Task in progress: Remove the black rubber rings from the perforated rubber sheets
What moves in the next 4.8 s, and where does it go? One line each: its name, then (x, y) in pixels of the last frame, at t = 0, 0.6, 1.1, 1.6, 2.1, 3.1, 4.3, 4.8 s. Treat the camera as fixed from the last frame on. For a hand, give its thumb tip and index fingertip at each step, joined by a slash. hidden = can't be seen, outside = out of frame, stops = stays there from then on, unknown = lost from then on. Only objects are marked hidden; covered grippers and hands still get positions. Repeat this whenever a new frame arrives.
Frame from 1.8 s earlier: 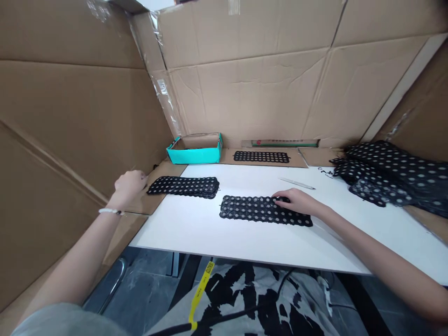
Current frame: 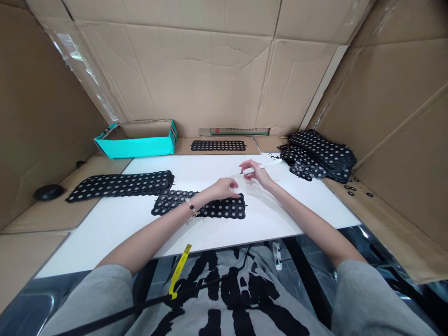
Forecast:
white pen-shaped tool: (260, 166) (259, 168) (250, 176) (252, 175) (247, 176) stops
left hand: (238, 196)/(237, 191) (235, 187)/(234, 186) (234, 184)/(231, 186) stops
right hand: (249, 159)/(241, 167) (245, 164)/(242, 171) (236, 182)/(236, 182) (237, 182)/(237, 181) (235, 180)/(235, 181) (237, 181)/(236, 182) (235, 179)/(236, 181) (234, 178)/(235, 180)

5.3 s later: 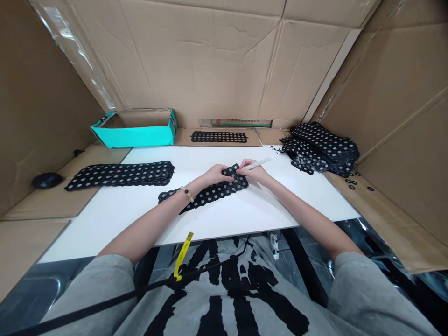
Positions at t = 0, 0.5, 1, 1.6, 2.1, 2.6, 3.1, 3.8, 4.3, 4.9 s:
black perforated rubber sheet: (206, 194) (207, 194) (207, 194) (212, 194) (213, 194) (212, 194) (213, 194) (211, 194) (218, 192) (217, 194)

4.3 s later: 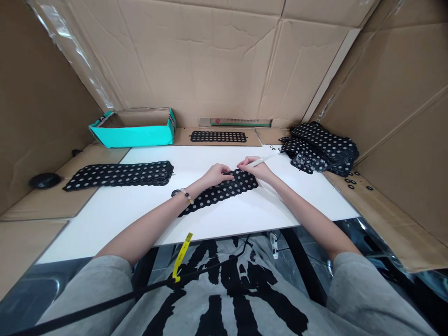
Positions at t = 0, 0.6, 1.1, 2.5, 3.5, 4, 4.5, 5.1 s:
white pen-shaped tool: (257, 162) (251, 167) (248, 168) (250, 166) (251, 166) (252, 166) (254, 165) (251, 167)

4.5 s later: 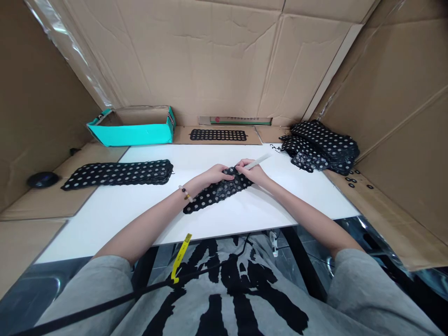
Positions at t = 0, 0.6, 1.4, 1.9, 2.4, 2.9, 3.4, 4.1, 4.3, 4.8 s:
black perforated rubber sheet: (222, 189) (220, 190) (224, 189) (224, 189) (224, 189) (226, 188) (222, 187) (231, 187) stops
white pen-shaped tool: (254, 163) (251, 165) (252, 166) (252, 165) (252, 166) (254, 166) (251, 167) (253, 166) (251, 173) (255, 167)

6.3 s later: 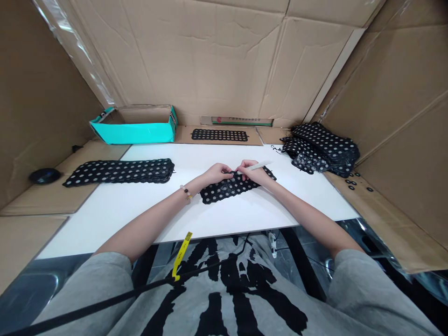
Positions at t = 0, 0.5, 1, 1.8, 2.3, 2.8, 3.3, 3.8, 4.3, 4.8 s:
black perforated rubber sheet: (238, 184) (236, 183) (237, 183) (233, 181) (243, 182) (242, 181) (242, 181) (240, 180) (247, 180) (247, 181)

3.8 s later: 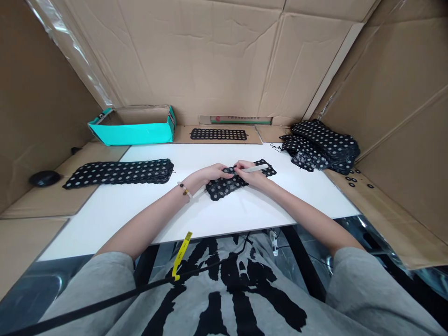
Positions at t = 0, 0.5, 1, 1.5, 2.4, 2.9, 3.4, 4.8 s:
black perforated rubber sheet: (239, 179) (247, 179) (247, 180) (246, 178) (245, 177) (252, 176) stops

